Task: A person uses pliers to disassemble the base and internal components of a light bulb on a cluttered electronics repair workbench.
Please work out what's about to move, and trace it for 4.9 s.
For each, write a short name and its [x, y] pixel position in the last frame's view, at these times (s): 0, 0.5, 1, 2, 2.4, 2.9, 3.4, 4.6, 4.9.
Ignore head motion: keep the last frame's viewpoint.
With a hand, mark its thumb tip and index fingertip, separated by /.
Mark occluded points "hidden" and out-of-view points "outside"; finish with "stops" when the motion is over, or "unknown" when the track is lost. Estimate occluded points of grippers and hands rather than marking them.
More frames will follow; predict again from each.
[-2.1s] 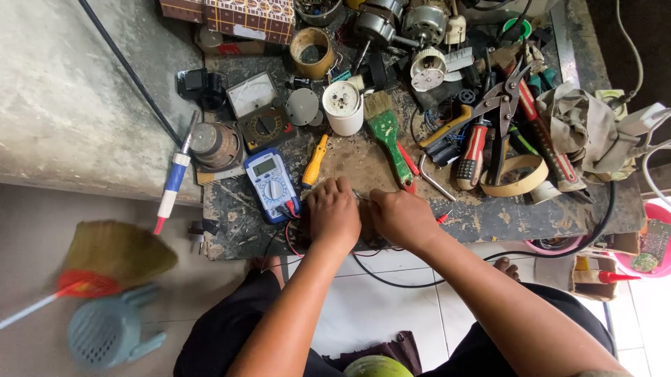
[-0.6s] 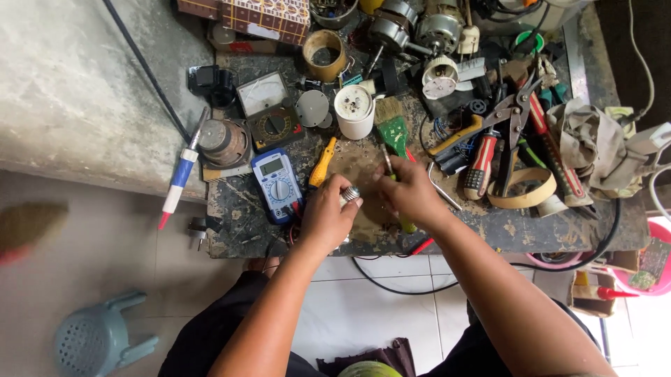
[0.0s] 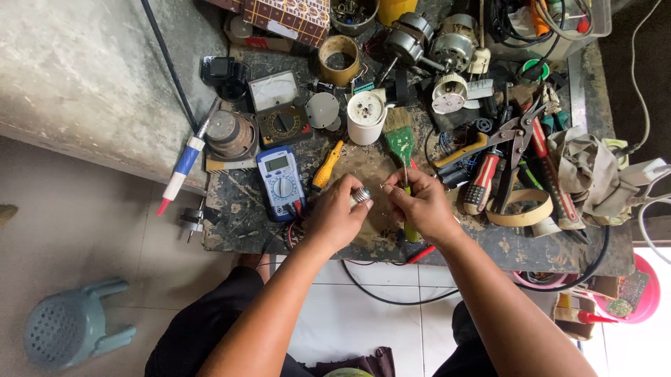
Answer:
white bulb body with circuit board: [350, 200] [353, 201] [354, 203] hidden hidden [358, 197] [367, 200] [360, 219] [360, 216]
white bulb base with metal screw cap: [361, 196] [363, 196] [363, 198] hidden hidden [368, 195] [384, 197] [382, 211] [379, 207]
lime green screwdriver: [409, 213] [409, 179] [417, 185] [431, 196] stops
left hand: [368, 203]/[361, 192] [369, 204]/[362, 193] [368, 207]/[361, 196] [373, 211]/[366, 195] [370, 213]/[364, 194] [364, 203]/[366, 186] [375, 212]/[374, 182] [363, 221]/[373, 195] [363, 218]/[368, 193]
right hand: [386, 188]/[387, 186] [399, 191]/[404, 173] [393, 193]/[394, 185] [400, 149]/[399, 150] outside [374, 202]/[381, 185] [381, 203]/[385, 185] [391, 208]/[384, 199] [379, 215]/[371, 207]

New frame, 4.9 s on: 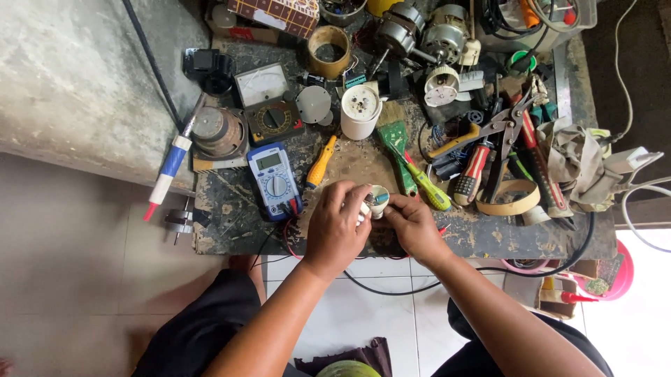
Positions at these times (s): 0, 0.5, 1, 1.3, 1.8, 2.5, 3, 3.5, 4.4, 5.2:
white bulb body with circuit board: [362, 209] [357, 204] [369, 211] [377, 216] [377, 219] [365, 209] [366, 208] [364, 207] [360, 204] [360, 210]
white bulb base with metal screw cap: [379, 199] [379, 197] [393, 203] [394, 206] [394, 207] [387, 193] [386, 189] [388, 190] [393, 197] [388, 206]
left hand: [365, 212]/[371, 186] [370, 213]/[348, 170] [373, 225]/[374, 177] [366, 223]/[382, 196] [366, 221]/[383, 200] [358, 210]/[372, 185] [360, 211]/[375, 186] [361, 215]/[365, 171] [369, 222]/[368, 182] [369, 222]/[370, 193]
right hand: [379, 207]/[370, 200] [372, 211]/[375, 192] [382, 208]/[384, 188] [410, 222]/[388, 185] [409, 219]/[390, 186] [400, 207]/[406, 186] [390, 210]/[392, 197] [390, 210]/[390, 202] [390, 204]/[395, 205] [389, 203]/[388, 206]

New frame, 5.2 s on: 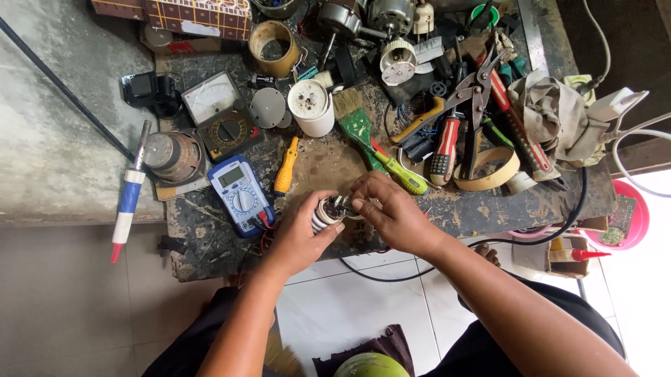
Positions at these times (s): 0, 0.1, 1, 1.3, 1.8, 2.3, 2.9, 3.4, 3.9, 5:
white bulb body with circuit board: [328, 212] [329, 212] [318, 206] [315, 203] [311, 202] [319, 203] stops
white bulb base with metal screw cap: [354, 203] [354, 203] [334, 185] [330, 182] [322, 177] [328, 178] stops
lime green screwdriver: [404, 175] [404, 175] [404, 175] [404, 175] [404, 175] [380, 164] [385, 157] [396, 173] stops
black and green pliers: [496, 134] [496, 134] [496, 134] [496, 134] [496, 134] hidden hidden hidden hidden [484, 163]
roll of masking tape: [488, 169] [488, 169] [488, 169] [488, 169] [488, 169] [488, 169] [488, 169] [481, 161] [474, 152] [475, 147]
left hand: [339, 223]/[336, 192] [340, 228]/[336, 194] [336, 216]/[314, 189] [332, 216]/[311, 192] [333, 211]/[305, 191] [339, 211]/[310, 190] stops
right hand: [354, 200]/[355, 203] [354, 201]/[355, 203] [380, 186]/[375, 177] [460, 154]/[462, 144] [433, 164]/[429, 157] [401, 187]/[405, 167] [397, 176]/[398, 158] [461, 147]/[459, 135] [508, 123]/[513, 93] [508, 158]/[504, 144]

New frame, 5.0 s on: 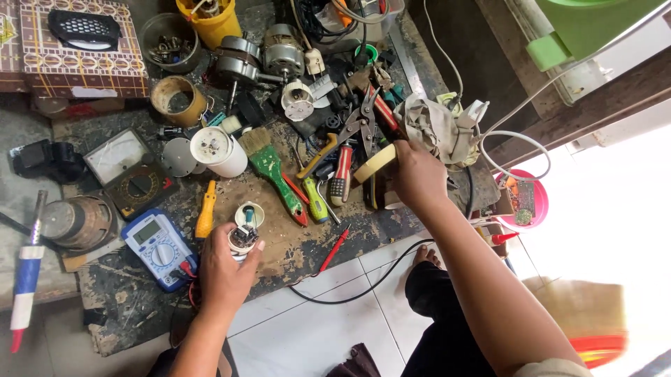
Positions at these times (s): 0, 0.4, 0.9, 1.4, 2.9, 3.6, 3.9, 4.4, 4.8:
black and green pliers: [389, 176] [383, 181] [409, 152] [393, 182] [407, 166] [379, 152] [345, 187] [298, 235] [299, 233]
crumpled grey rag: [435, 128] [435, 128] [435, 128] [435, 128] [428, 121] [403, 142] stops
right hand: [405, 169]/[399, 157] [402, 168]/[394, 154] [423, 125]/[425, 96] [400, 155]/[370, 140] [422, 182]/[417, 170] [378, 163]/[373, 139] [345, 215]/[347, 208] [326, 250]/[317, 241] [327, 248]/[319, 240]

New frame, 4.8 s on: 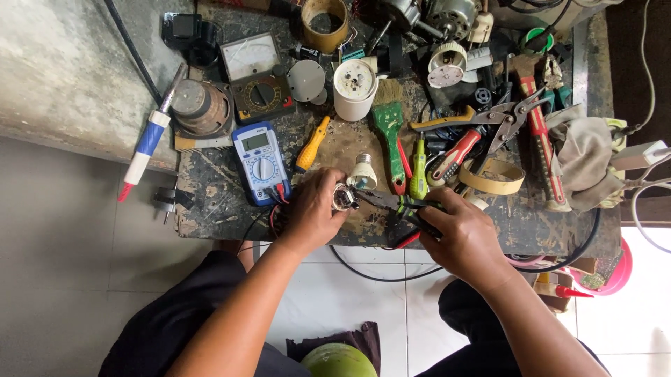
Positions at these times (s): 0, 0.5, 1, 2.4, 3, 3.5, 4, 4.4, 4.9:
black and green pliers: [401, 204] [404, 203] [404, 203] [402, 207] [397, 205] [398, 205] [403, 207] [410, 203] [414, 204]
right hand: [421, 230]/[420, 219] [425, 226]/[425, 214] [426, 228]/[425, 216] [415, 232]/[421, 224] [415, 230]/[412, 216] [414, 231]/[415, 221] [424, 232]/[420, 218] [430, 227]/[433, 212] [440, 227]/[438, 213]

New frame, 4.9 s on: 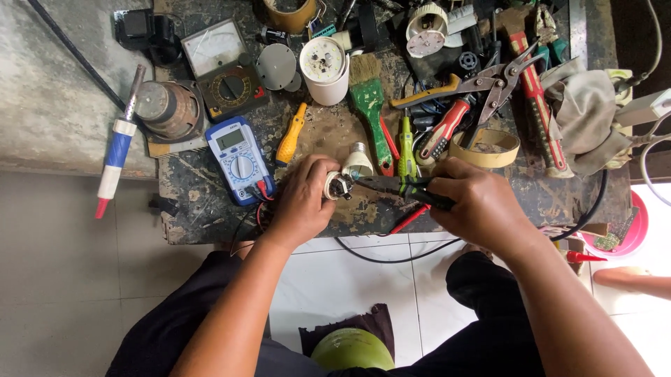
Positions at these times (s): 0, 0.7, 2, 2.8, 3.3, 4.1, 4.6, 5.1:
white bulb body with circuit board: [337, 185] [329, 179] [331, 183] [326, 185] [324, 183] [322, 174] [325, 167] [328, 162]
white bulb base with metal screw cap: [358, 161] [350, 157] [348, 154] [344, 156] [341, 153] [338, 146] [339, 140] [341, 138]
black and green pliers: [403, 187] [403, 189] [385, 191] [379, 198] [375, 196] [373, 191] [374, 185] [373, 181]
left hand: [326, 199]/[337, 171] [329, 192]/[332, 166] [320, 188]/[330, 168] [316, 191]/[325, 168] [329, 194]/[323, 165] [338, 184]/[319, 155] [339, 175]/[319, 138] [341, 173]/[324, 137]
right hand: [432, 208]/[428, 194] [430, 208]/[423, 196] [408, 212]/[406, 201] [392, 219]/[397, 213] [390, 218]/[393, 217] [390, 212]/[392, 210] [390, 209]/[391, 207] [388, 207]/[390, 202]

